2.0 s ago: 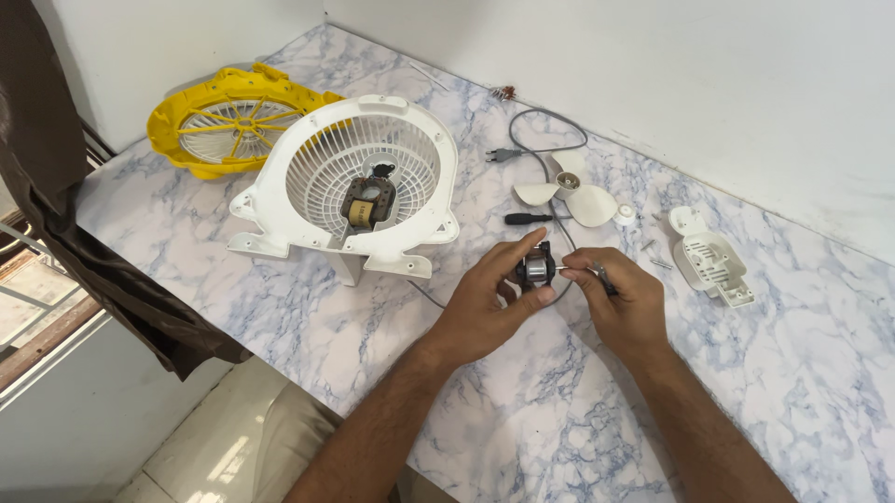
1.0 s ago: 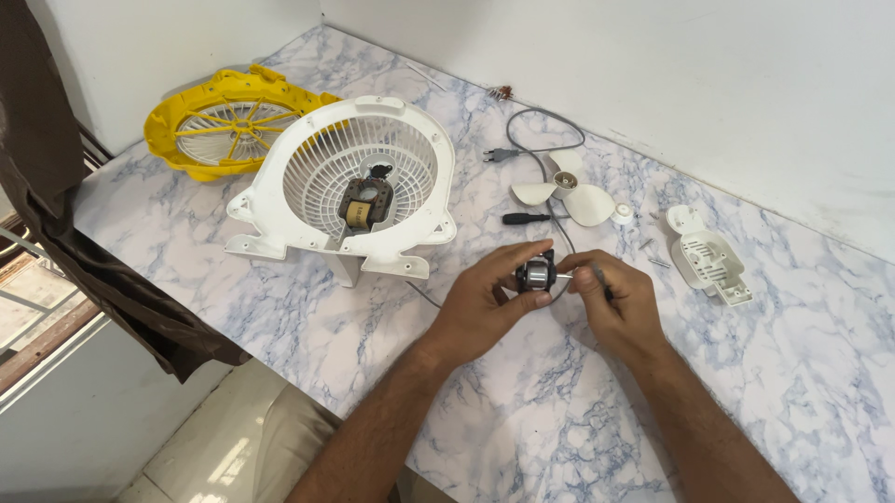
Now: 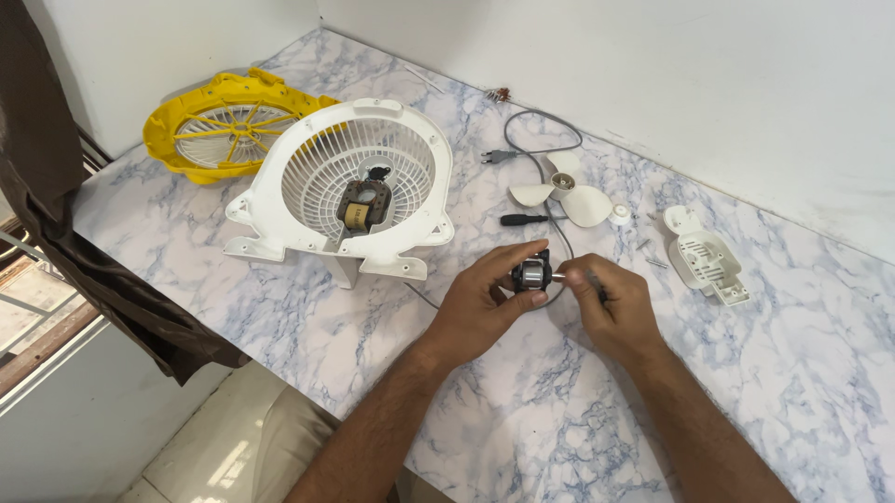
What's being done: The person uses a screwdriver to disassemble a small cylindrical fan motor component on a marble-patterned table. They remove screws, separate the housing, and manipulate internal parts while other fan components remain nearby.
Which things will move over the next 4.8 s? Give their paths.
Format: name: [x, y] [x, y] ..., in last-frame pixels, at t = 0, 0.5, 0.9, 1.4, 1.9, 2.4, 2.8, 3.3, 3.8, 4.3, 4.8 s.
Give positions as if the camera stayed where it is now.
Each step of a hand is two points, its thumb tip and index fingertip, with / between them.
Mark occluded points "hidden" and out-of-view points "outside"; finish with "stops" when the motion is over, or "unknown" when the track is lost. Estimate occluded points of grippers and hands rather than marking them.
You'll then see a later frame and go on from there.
black-handled screwdriver: [596, 284] [596, 281] [595, 288] [598, 288] [590, 284] [579, 282] [575, 285] [571, 291] [504, 298] [632, 279] [644, 275]
left hand: [547, 302]/[547, 244] [548, 300]/[548, 244] [547, 301]/[547, 243] [547, 301]/[548, 245] [539, 297]/[536, 239] [523, 284]/[522, 255] [409, 280]/[397, 246] [362, 287]/[351, 251] [359, 280]/[364, 259] [410, 294]/[411, 258] [456, 307]/[456, 256]
right hand: [568, 271]/[560, 272] [570, 270]/[567, 269] [563, 285]/[565, 268] [566, 286]/[568, 273] [559, 279]/[556, 262] [557, 280]/[559, 277] [552, 283]/[557, 282] [555, 289]/[562, 275] [488, 306]/[497, 307] [611, 274]/[613, 269] [624, 278]/[635, 257]

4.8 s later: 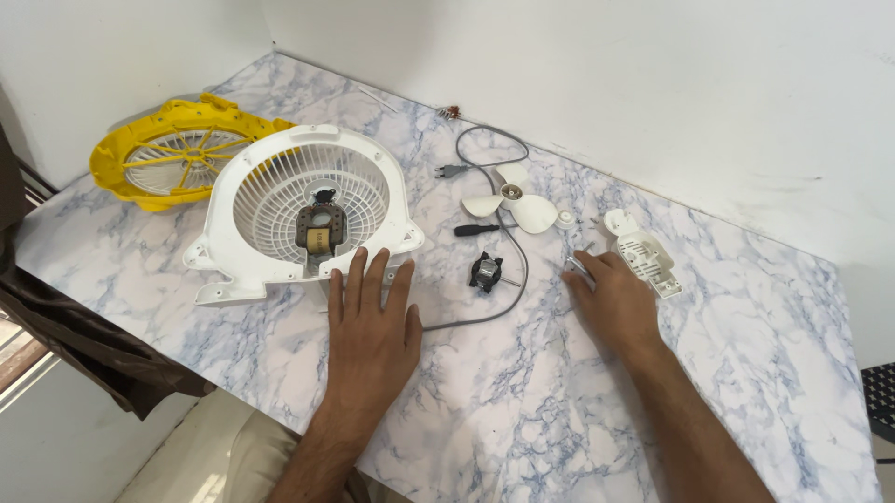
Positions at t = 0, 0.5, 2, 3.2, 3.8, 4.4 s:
black-handled screwdriver: [583, 271] [540, 279] [586, 316] stops
white fan housing with grille: [308, 210] [308, 210] [334, 190] [342, 209] stops
metal stator with yellow coil: [320, 229] [320, 229] [334, 202] [340, 206] stops
left hand: [409, 312]/[405, 263] [332, 323]/[332, 284] [282, 308]/[257, 277] [372, 216]/[293, 168] [368, 213]/[311, 186] [375, 222]/[306, 192]
right hand: [569, 275]/[578, 255] [552, 307]/[545, 273] [438, 285]/[452, 238] [440, 295]/[460, 259] [428, 291]/[455, 259] [465, 288]/[479, 258]

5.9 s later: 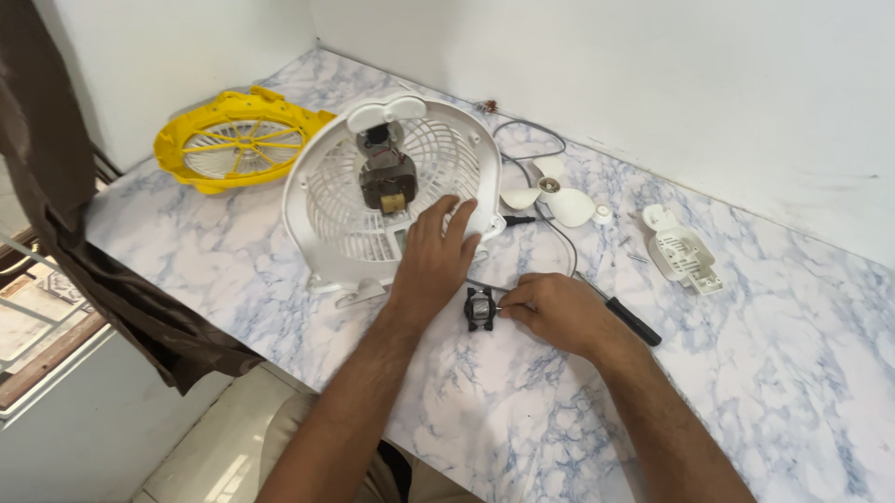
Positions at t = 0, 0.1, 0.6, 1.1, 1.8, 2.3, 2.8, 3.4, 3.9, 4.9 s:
small black and silver motor rotor: [480, 309] [481, 308] [488, 298] [495, 295] [489, 304] [487, 304] [489, 305] [480, 299] [474, 304] [478, 297]
black-handled screwdriver: [621, 310] [621, 310] [621, 310] [621, 310] hidden hidden [638, 309] [644, 323] [646, 324] [526, 285]
white vented plastic motor cover: [681, 251] [681, 251] [670, 236] [647, 216] [608, 235] [572, 232] [589, 244] stops
left hand: [477, 239]/[471, 202] [474, 237]/[473, 202] [482, 249]/[490, 225] [510, 305]/[513, 264] [508, 316]/[487, 300] [504, 315]/[493, 292] [503, 307]/[488, 295] [501, 312]/[488, 268] [493, 332]/[478, 275] [499, 324]/[475, 261]
right hand: [505, 314]/[505, 311] [506, 316]/[504, 309] [649, 248]/[669, 226] [644, 251]/[645, 227] [596, 263]/[596, 252] [562, 257]/[572, 237] [646, 305]/[644, 290] [641, 330]/[657, 300] [638, 331]/[650, 300] [501, 297]/[506, 296]

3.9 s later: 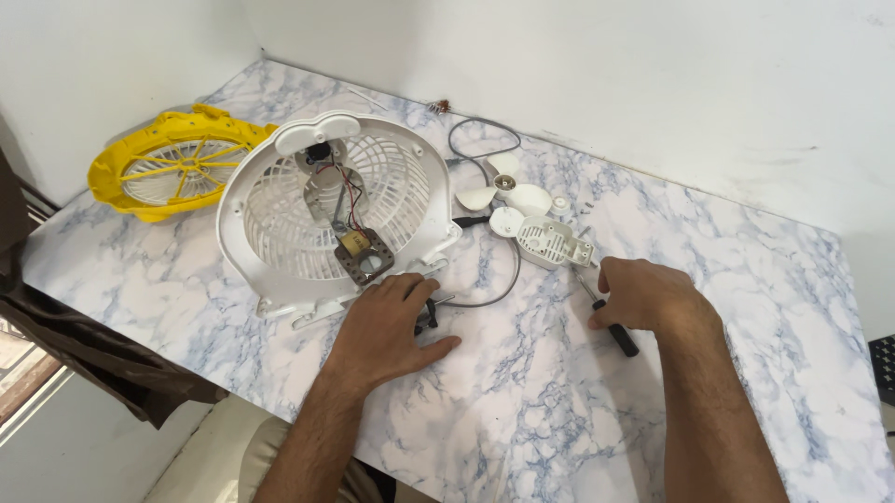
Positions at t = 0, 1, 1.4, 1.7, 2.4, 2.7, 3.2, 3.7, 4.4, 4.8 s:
small black and silver motor rotor: [427, 316] [425, 310] [412, 288] [401, 286] [401, 300] [395, 308] stops
black-handled screwdriver: [607, 317] [476, 292] [466, 282] [457, 296] [472, 304] [459, 336] [453, 342] [468, 346] [471, 332] [467, 332]
left hand: [450, 342]/[430, 284] [451, 335]/[421, 273] [415, 299]/[414, 258] [407, 295]/[411, 259] [420, 313]/[415, 274] [420, 313]/[416, 281] [421, 317]/[424, 282] [426, 321]/[422, 276] [429, 321]/[427, 280] [427, 314]/[419, 276]
right hand: [597, 327]/[608, 294] [449, 309]/[455, 306] [438, 293]/[437, 291] [429, 309]/[433, 292] [470, 327]/[460, 296] [469, 344]/[447, 325] [464, 345]/[440, 328] [476, 336]/[441, 333] [477, 355]/[460, 317] [474, 334]/[473, 353]

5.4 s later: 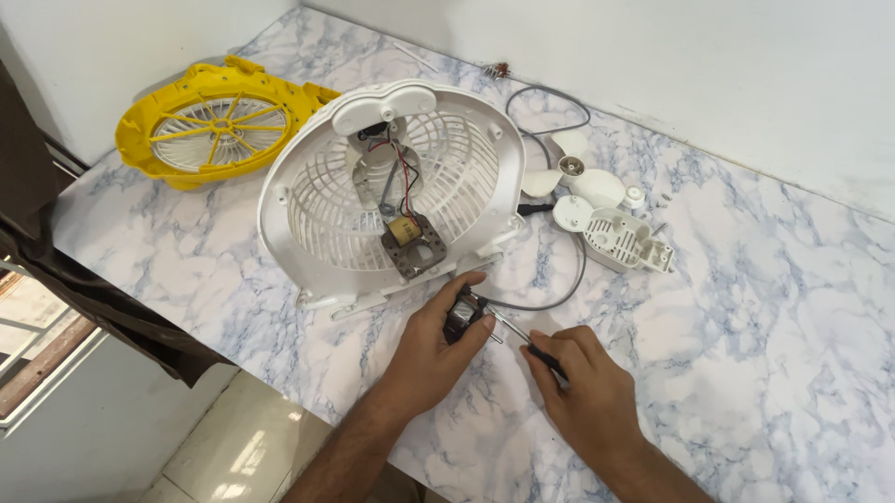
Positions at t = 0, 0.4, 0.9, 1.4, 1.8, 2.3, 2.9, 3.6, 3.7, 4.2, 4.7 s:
left hand: [490, 321]/[482, 278] [489, 322]/[484, 277] [487, 321]/[482, 279] [491, 324]/[485, 282] [490, 321]/[480, 278] [493, 323]/[485, 281] [486, 319]/[457, 286] stops
right hand: [525, 356]/[537, 333] [531, 346]/[520, 348] [525, 346]/[535, 326] [537, 346]/[518, 345] [524, 353]/[521, 324] [528, 354]/[512, 324] [552, 338]/[526, 337] [535, 346]/[522, 336] [544, 335]/[512, 349] [530, 349]/[525, 325] [527, 353]/[532, 329]

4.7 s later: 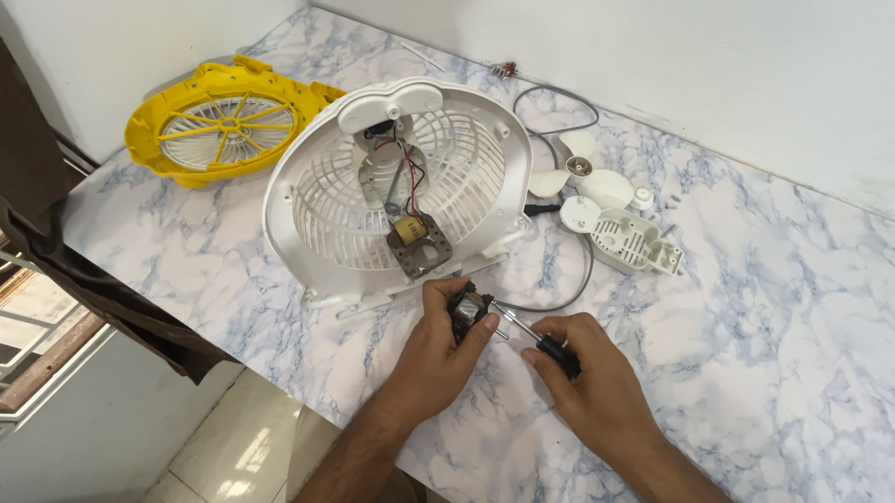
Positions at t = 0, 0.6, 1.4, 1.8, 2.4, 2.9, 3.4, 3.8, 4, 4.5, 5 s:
small black and silver motor rotor: [468, 310] [468, 310] [469, 313] [474, 315] [474, 316] [475, 312] [491, 332] [492, 333] [494, 332] [486, 325] [479, 300]
black-handled screwdriver: [543, 341] [535, 335] [538, 339] [532, 346] [538, 348] [544, 349] [562, 349] [562, 349] [562, 350] [571, 337] [546, 339]
left hand: [491, 319]/[465, 286] [491, 318]/[465, 288] [494, 322]/[466, 289] [497, 327]/[473, 294] [498, 324]/[473, 290] [500, 324]/[484, 274] [516, 354]/[506, 309] [517, 355]/[505, 310] [517, 356]/[505, 309] [507, 347]/[498, 305] [485, 318]/[475, 263]
right hand: [534, 355]/[539, 331] [540, 341]/[535, 325] [529, 355]/[529, 319] [531, 365]/[513, 307] [544, 364]/[513, 307] [540, 355]/[530, 312] [527, 347]/[521, 341] [527, 349]/[521, 331] [527, 347]/[523, 343] [534, 349]/[540, 325] [525, 350]/[524, 294]

